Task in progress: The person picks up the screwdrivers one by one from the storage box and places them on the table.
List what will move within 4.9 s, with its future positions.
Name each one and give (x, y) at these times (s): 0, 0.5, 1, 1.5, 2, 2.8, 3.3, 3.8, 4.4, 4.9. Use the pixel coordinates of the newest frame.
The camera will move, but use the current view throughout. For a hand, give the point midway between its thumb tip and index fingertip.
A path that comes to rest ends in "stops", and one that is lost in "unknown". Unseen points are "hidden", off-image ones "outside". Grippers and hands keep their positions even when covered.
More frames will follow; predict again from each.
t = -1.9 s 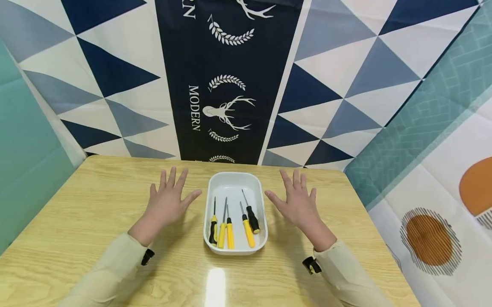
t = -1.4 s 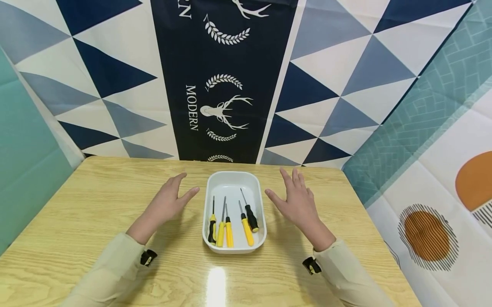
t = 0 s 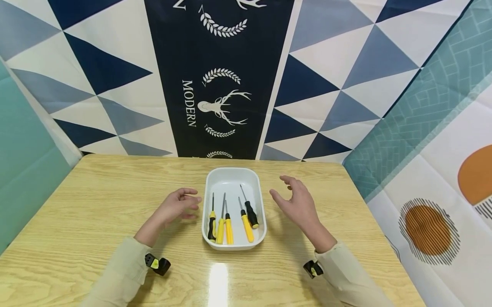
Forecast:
left hand: (206, 195) (211, 198) (212, 199) stops
right hand: (284, 184) (283, 187) (276, 189) (270, 193) (262, 197) (248, 202) (242, 207) (240, 209) (236, 212) (236, 214)

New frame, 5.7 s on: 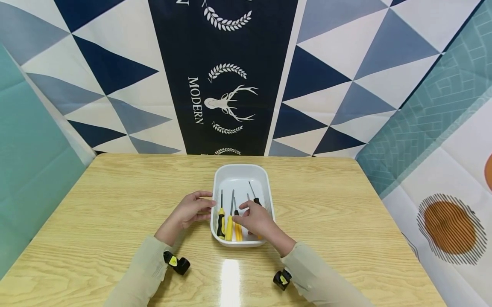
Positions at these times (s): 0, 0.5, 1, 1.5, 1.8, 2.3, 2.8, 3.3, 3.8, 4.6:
yellow screwdriver with black collar: (238, 222) (238, 222) (238, 222) (238, 222) (238, 222) (237, 220) (237, 220) (238, 219) (239, 216) (239, 211)

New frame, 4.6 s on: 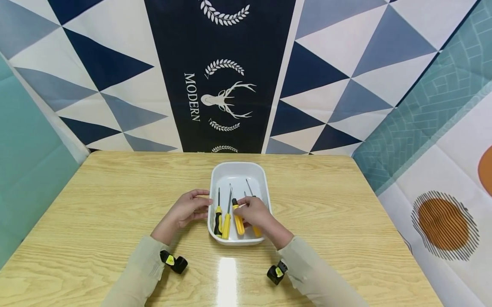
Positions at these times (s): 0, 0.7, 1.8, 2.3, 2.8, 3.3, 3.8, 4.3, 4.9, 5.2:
yellow screwdriver with black collar: (236, 209) (238, 206) (243, 200) (245, 198) (247, 196) (250, 194) (255, 192) (258, 190) (263, 189) (267, 189)
right hand: (243, 209) (245, 205) (250, 197) (252, 195) (254, 194) (258, 192) (262, 190) (264, 188) (270, 187) (274, 186)

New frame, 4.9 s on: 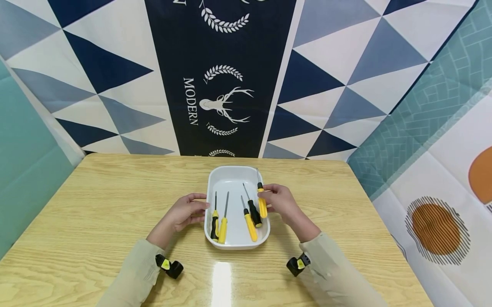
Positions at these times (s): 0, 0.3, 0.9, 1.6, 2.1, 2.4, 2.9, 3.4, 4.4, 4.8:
yellow screwdriver with black collar: (261, 193) (264, 192) (274, 193) (280, 194) (284, 194) (286, 195) (288, 196) (291, 198) (292, 201) (293, 203)
right hand: (267, 190) (271, 190) (281, 190) (287, 191) (291, 192) (293, 193) (295, 193) (298, 195) (299, 200) (299, 202)

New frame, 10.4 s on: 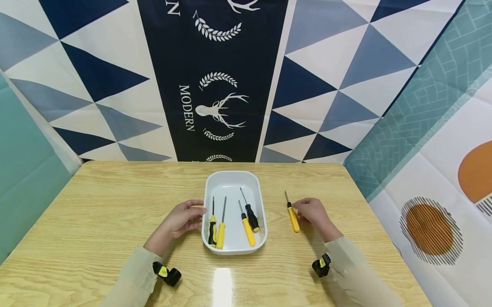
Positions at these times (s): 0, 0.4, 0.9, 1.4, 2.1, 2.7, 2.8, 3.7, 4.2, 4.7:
right hand: (302, 206) (304, 204) (300, 201) (295, 199) (287, 197) (281, 198) (280, 198) (270, 198) (266, 200) (260, 201)

